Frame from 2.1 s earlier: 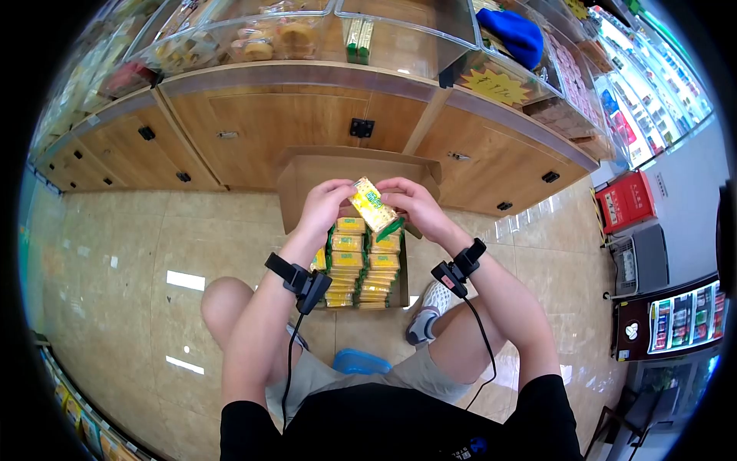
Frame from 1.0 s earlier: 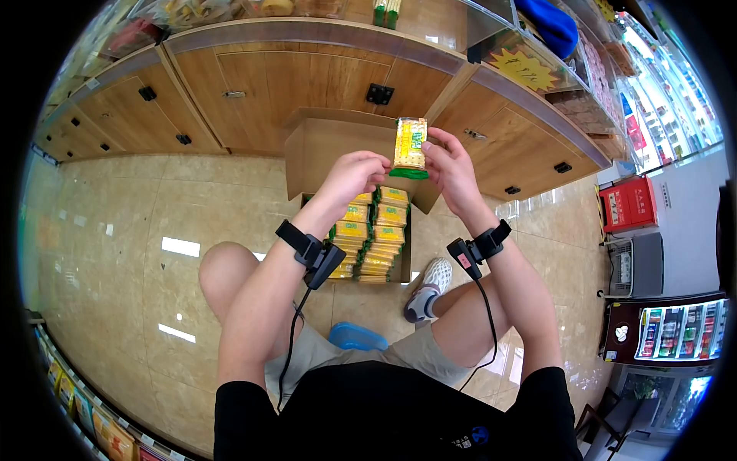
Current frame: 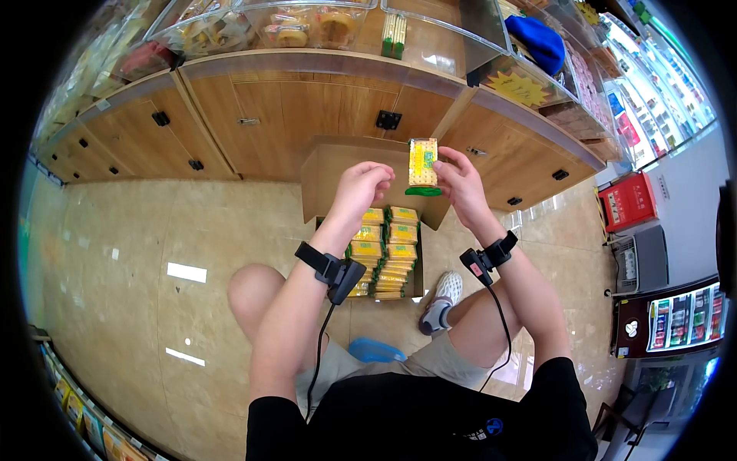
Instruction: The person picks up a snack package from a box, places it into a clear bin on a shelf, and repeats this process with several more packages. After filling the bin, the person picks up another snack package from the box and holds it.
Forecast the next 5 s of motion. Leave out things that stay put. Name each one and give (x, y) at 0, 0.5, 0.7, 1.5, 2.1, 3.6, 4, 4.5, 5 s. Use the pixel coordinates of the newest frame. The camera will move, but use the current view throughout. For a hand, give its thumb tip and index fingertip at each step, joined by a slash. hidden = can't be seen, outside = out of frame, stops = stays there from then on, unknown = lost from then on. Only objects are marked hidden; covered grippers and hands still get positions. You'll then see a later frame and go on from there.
yellow and green cracker packet: (423, 166) (422, 161) (421, 162) (419, 161) (432, 149) outside outside (408, 17) (402, 23)
left hand: (385, 173)/(391, 173) (395, 186)/(398, 179) (409, 196)/(409, 182) (418, 194)/(421, 183) (394, 171)/(393, 166) (386, 157)/(385, 156) (384, 156)/(385, 154) stops
right hand: (439, 165)/(438, 153) (440, 159)/(437, 148) (441, 158)/(435, 147) (442, 158)/(431, 148) (455, 147)/(446, 134) outside outside (415, 11)/(423, 15) (412, 15)/(420, 19)

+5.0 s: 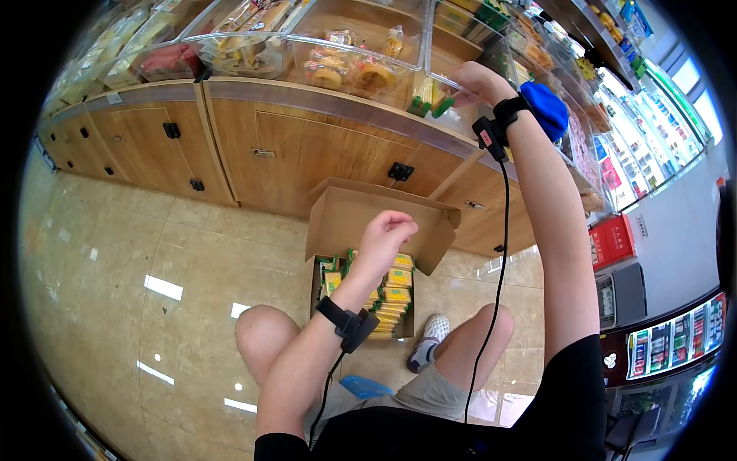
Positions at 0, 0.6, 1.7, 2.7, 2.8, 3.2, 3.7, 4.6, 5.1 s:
left hand: (413, 224)/(412, 221) (416, 222)/(415, 221) (403, 217)/(403, 220) (403, 221)/(404, 223) (402, 221)/(404, 222) (395, 215)/(397, 216) (381, 208)/(384, 209) (370, 201)/(375, 200) (359, 206)/(363, 207)
right hand: (445, 83)/(451, 88) (440, 97)/(441, 94) (641, 322)/(637, 308) (635, 371)/(628, 374) (632, 371)/(625, 376) (620, 345)/(608, 355) (447, 209)/(440, 222) (407, 258)/(402, 265) (381, 285)/(377, 295)

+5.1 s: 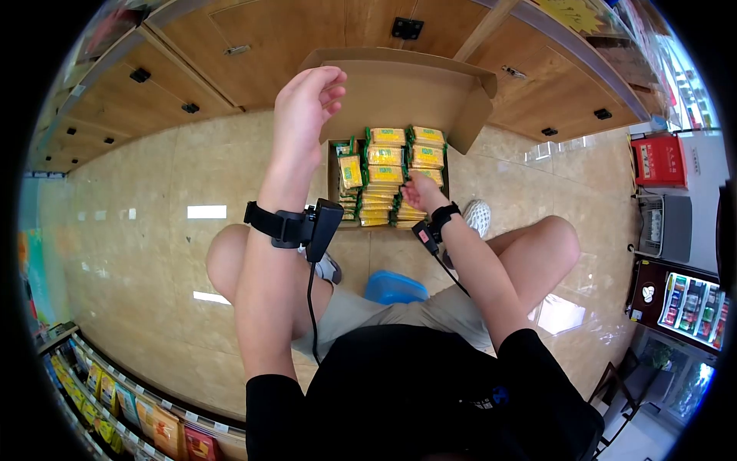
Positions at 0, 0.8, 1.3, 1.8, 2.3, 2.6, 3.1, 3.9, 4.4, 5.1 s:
yellow and green cracker packet: (385, 175) (387, 174) (386, 177) (388, 146) (402, 87) (415, 71) (423, 87) (418, 92) outside hidden
right hand: (409, 169)/(406, 182) (402, 175)/(394, 192) (403, 175)/(396, 190) (410, 147)/(403, 162) (435, 88)/(426, 108) (449, 82)/(430, 100) (462, 87)/(446, 81) (451, 96)/(439, 78) outside unknown

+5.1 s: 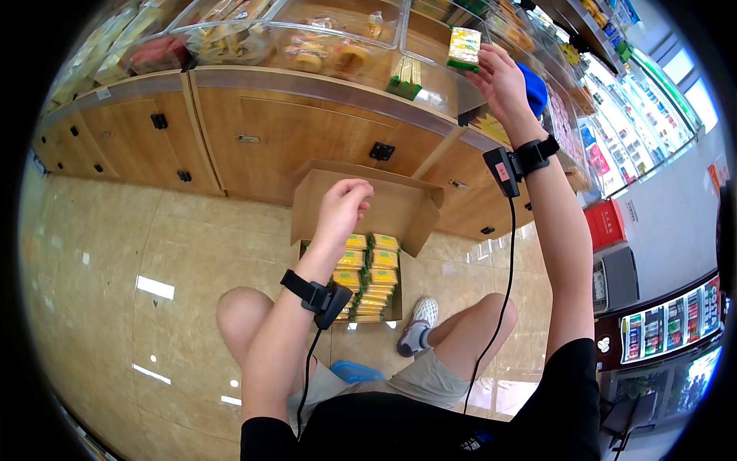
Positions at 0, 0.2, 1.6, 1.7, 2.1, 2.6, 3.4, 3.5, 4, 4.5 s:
yellow and green cracker packet: (464, 48) (459, 48) (423, 80) stops
left hand: (368, 187)/(368, 185) (368, 187)/(369, 186) (371, 188)/(376, 188) (371, 188)/(377, 189) (372, 188)/(378, 189) (371, 186)/(377, 188) (371, 191)/(373, 194) (371, 194)/(373, 196) (394, 204)/(393, 204) (416, 217)/(413, 219)
right hand: (483, 51)/(478, 45) (476, 47)/(472, 43) (431, 81)/(433, 82) (430, 77)/(430, 83) (430, 72)/(429, 81) (439, 60)/(440, 69) (483, 72)/(477, 85) (476, 90)/(469, 104) (449, 169)/(436, 176) (447, 186)/(425, 195)

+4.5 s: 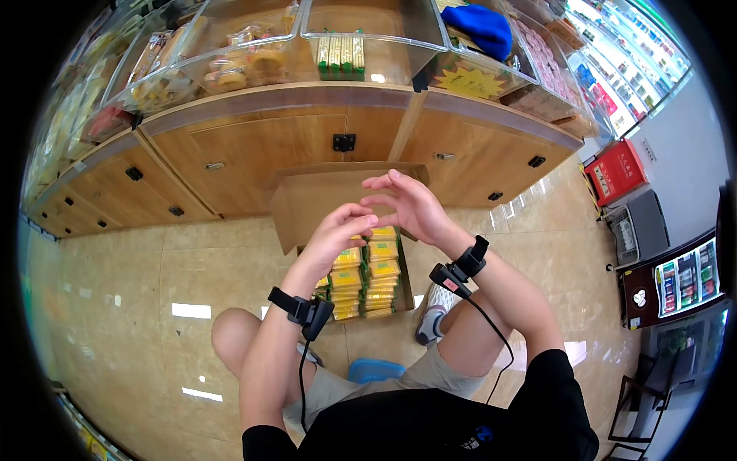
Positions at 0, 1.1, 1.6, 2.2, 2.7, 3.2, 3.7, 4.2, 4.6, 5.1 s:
yellow and green cracker packet: hidden (328, 276) (328, 276) (321, 271) (320, 270) (318, 256) (352, 203) (350, 196) (344, 194) (346, 191)
left hand: (370, 216)/(373, 215) (362, 215)/(368, 222) (318, 234)/(316, 241) (319, 264)/(315, 269) (319, 267)/(317, 275) (314, 250)/(312, 259) (339, 203)/(339, 203) (336, 197)/(339, 195) (333, 194)/(337, 190) (336, 189)/(340, 185)
right hand: (399, 172)/(376, 188) (395, 183)/(378, 200) (405, 192)/(401, 203) (426, 190)/(423, 200) (417, 197)/(415, 205) (416, 198)/(412, 205) (408, 198)/(405, 206) (384, 187)/(379, 197) (369, 183)/(362, 191) (372, 181)/(367, 182)

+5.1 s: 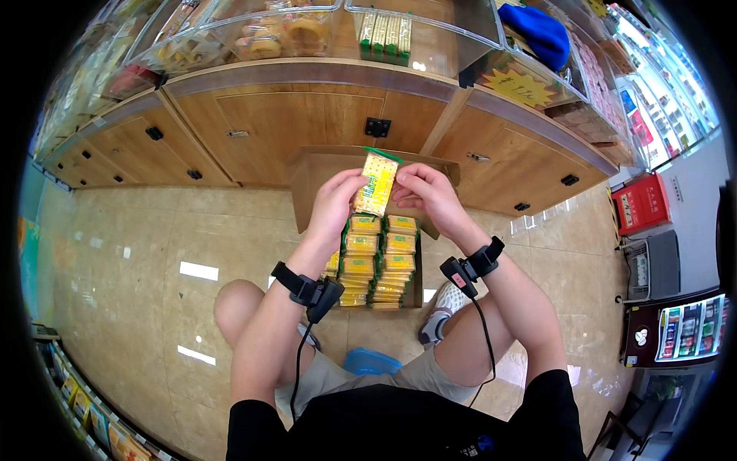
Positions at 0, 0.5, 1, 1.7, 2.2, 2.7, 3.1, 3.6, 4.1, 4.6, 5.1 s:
yellow and green cracker packet: (375, 183) (395, 192) (386, 203) (415, 116) outside outside (419, 20) (419, 33) (414, 40) stops
left hand: (364, 178)/(369, 174) (381, 196)/(385, 193) (374, 186)/(374, 182) (349, 166)/(355, 172) (339, 168)/(347, 171) (335, 168)/(342, 171) (338, 167)/(344, 168) (341, 167)/(347, 166) stops
right hand: (405, 175)/(398, 175) (416, 172)/(409, 165) (409, 197)/(398, 184) (450, 118)/(444, 92) outside outside (423, 14)/(433, 13) (422, 20)/(434, 20) (429, 36)/(434, 30) (422, 44)/(426, 44) (420, 31)/(425, 36)

